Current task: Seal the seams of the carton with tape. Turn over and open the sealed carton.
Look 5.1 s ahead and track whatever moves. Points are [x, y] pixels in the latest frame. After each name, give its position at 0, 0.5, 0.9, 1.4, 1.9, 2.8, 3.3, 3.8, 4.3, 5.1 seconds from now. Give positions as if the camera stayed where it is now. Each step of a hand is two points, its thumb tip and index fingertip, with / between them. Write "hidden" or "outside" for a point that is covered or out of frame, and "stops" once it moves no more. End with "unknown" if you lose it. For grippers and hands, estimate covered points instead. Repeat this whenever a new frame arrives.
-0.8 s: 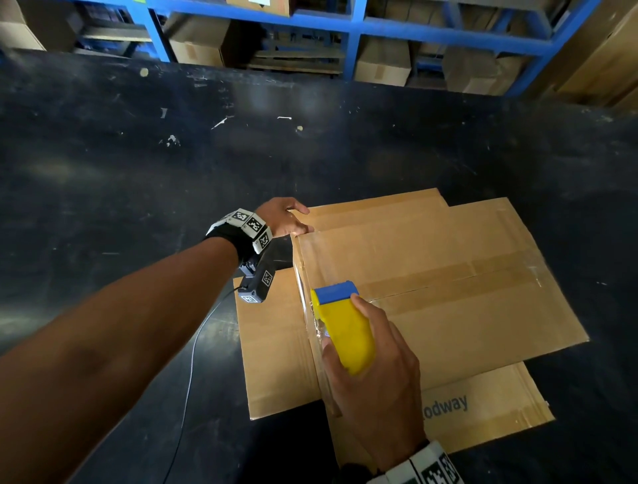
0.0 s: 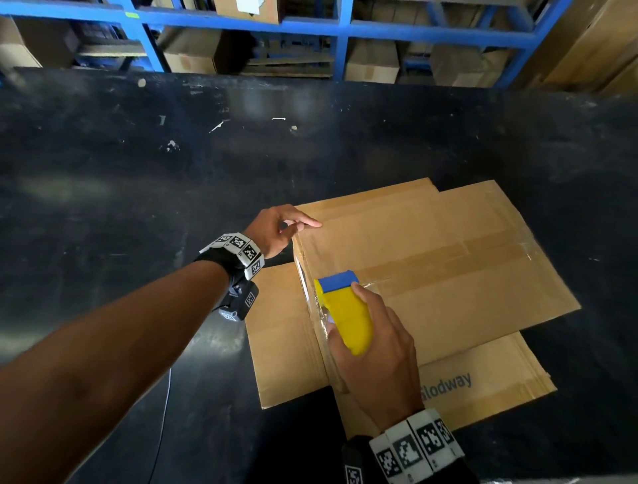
brown cardboard carton: [419, 279] [415, 282] [419, 281] [418, 280] [425, 290] [390, 284] [399, 277] [402, 278] [417, 281] [389, 257]
yellow and blue tape dispenser: [345, 311] [401, 461] [399, 467] [382, 469] [386, 471] [497, 399] [558, 366] [569, 370] [596, 346] [596, 346]
left hand: [305, 224]/[318, 226] [307, 225]/[319, 225] [306, 227]/[319, 225] [305, 228]/[319, 224] [331, 271]/[341, 262] [339, 345]/[347, 303] [496, 330]/[502, 294] [500, 330]/[503, 294] [381, 251]/[363, 217] [325, 200]/[292, 181]
right hand: [330, 328]/[355, 285] outside/[404, 424] outside/[408, 431] outside/[389, 441] [380, 471]/[388, 445] [498, 405]/[521, 379] [570, 378]/[578, 373] [575, 378]/[583, 370] [542, 247]/[566, 218] [450, 202]/[469, 176]

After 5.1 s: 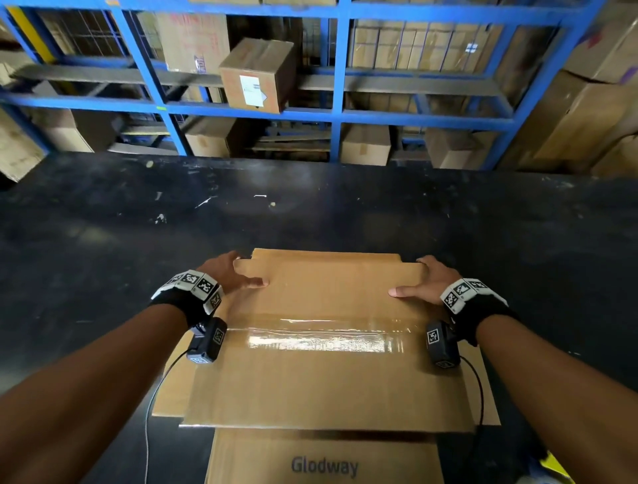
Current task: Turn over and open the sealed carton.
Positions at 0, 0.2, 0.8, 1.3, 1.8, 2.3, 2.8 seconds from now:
brown cardboard carton: [327, 344] [324, 306] [328, 262] [329, 296] [326, 286] [327, 271] [326, 312]
left hand: [267, 283]/[244, 261] [256, 231]/[228, 201] [223, 294]/[199, 248] [230, 293]/[205, 250] [244, 274]/[225, 235] [225, 327]/[206, 295] [203, 410]/[204, 359]
right hand: [388, 291]/[417, 262] [399, 247]/[435, 209] [436, 280]/[479, 237] [430, 313]/[460, 261] [417, 279]/[459, 217] [434, 329]/[459, 291] [439, 411]/[449, 360]

